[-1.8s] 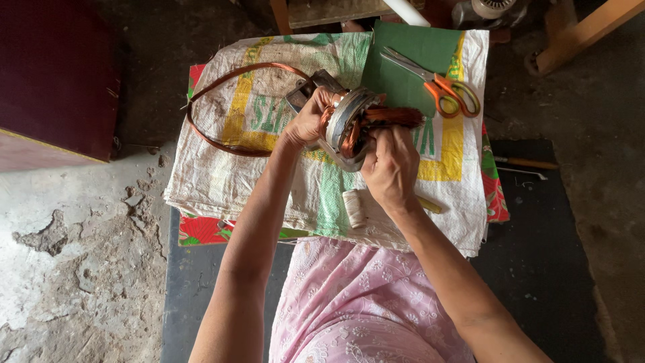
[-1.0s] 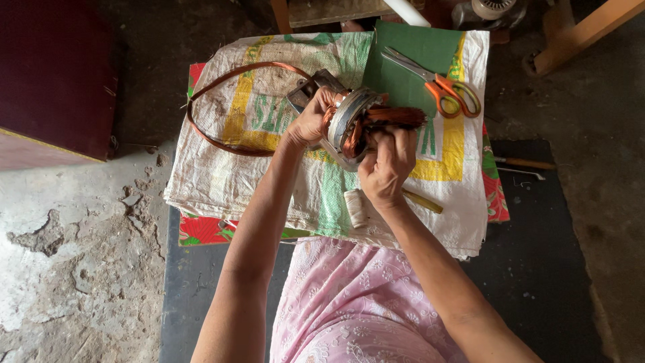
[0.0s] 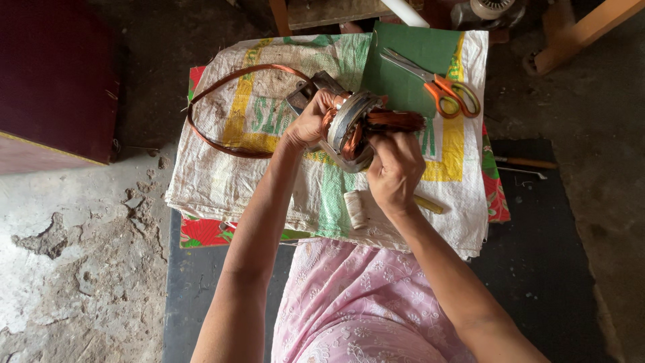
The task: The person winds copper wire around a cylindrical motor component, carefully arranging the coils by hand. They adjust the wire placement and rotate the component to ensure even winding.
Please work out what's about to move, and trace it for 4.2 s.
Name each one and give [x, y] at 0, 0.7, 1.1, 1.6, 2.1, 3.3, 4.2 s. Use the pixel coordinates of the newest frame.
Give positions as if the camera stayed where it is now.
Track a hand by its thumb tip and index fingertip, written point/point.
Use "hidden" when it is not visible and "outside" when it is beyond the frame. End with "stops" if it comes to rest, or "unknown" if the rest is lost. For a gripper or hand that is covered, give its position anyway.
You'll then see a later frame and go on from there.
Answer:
motor stator with copper coils: [354, 124] [351, 124] [352, 123] [352, 123] [352, 122] [357, 108] [357, 111]
left hand: [350, 127]/[353, 120] [347, 131]/[355, 117] [347, 126]/[353, 120] [345, 127]/[354, 121] [349, 126]/[353, 119] [347, 147]/[347, 113] [357, 147]/[352, 110]
right hand: [383, 143]/[375, 138] [379, 139]/[378, 141] [378, 139]/[377, 137] [384, 150]/[394, 139] [351, 168]/[393, 137] [351, 132]/[365, 85] [334, 137]/[380, 95]

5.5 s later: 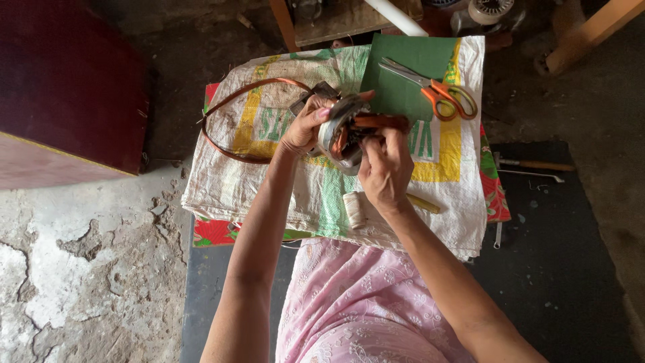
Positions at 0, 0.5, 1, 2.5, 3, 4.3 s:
left hand: [334, 106]/[356, 115] [331, 123]/[354, 115] [360, 124]/[340, 121] [358, 93]/[359, 93] [356, 88]/[356, 92] [357, 87]/[358, 92]
right hand: [369, 142]/[369, 141] [364, 145]/[363, 139] [359, 148]/[361, 142] [362, 144]/[361, 152] [355, 146]/[357, 145] [353, 144]/[357, 145]

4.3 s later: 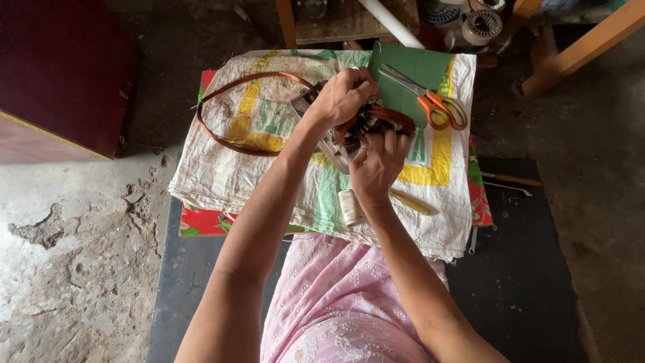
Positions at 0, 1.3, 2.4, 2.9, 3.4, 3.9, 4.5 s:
right hand: [366, 136]/[369, 137] [366, 153]/[351, 129] [362, 162]/[356, 138] [359, 159]/[362, 125] [363, 156]/[350, 127] [360, 154]/[354, 120] [364, 155]/[361, 120]

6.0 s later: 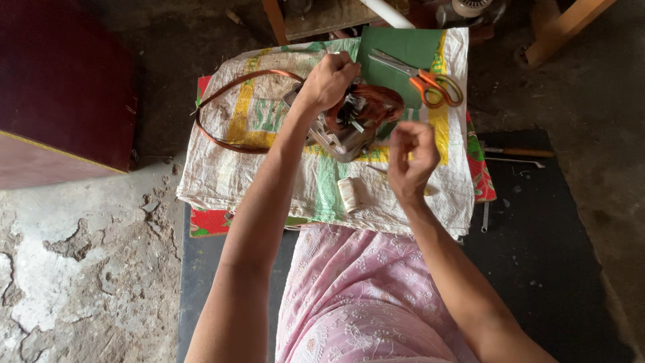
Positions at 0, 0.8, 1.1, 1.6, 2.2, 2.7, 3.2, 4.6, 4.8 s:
motor stator with copper coils: [349, 106] [354, 88] [357, 88] [359, 88] [365, 87] [366, 89] [366, 89] [362, 96] [363, 100]
left hand: [355, 63]/[352, 75] [346, 52]/[327, 37] [310, 117]/[301, 93] [368, 126]/[342, 108] [378, 127]/[348, 107] [378, 125]/[350, 107] [380, 125]/[350, 107] [338, 93]/[337, 19] [345, 122]/[365, 15]
right hand: [394, 129]/[398, 126] [350, 127]/[344, 46] [362, 123]/[340, 57] [370, 123]/[345, 60] [377, 122]/[352, 56] [379, 122]/[354, 57] [377, 123]/[353, 57] [384, 132]/[346, 74] [389, 134]/[346, 86]

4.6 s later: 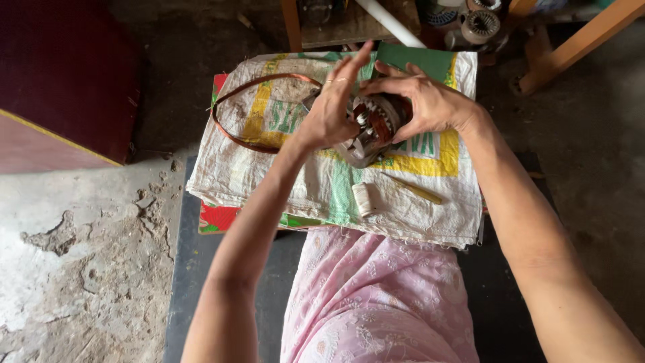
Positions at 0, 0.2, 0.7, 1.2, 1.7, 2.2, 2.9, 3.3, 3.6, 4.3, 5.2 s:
motor stator with copper coils: [377, 115] [378, 119] [373, 117] [369, 108] [368, 108] [366, 110] [363, 113] stops
left hand: [353, 110]/[364, 44] [360, 137]/[388, 44] [373, 133]/[388, 52] [365, 123]/[376, 81] [375, 116]/[376, 81] [387, 95]/[372, 86] [374, 71]/[366, 84] [375, 71]/[367, 79] [376, 69]/[366, 79] [373, 71]/[366, 77] [370, 70]/[365, 76]
right hand: [394, 149]/[364, 94] [397, 152]/[363, 104] [399, 125]/[362, 103] [416, 120]/[417, 114] [380, 147]/[377, 136] [380, 144]/[376, 129] [370, 126]/[369, 124] [365, 123]/[369, 125] [365, 124]/[366, 123] [363, 127]/[363, 128] [371, 132]/[368, 120]

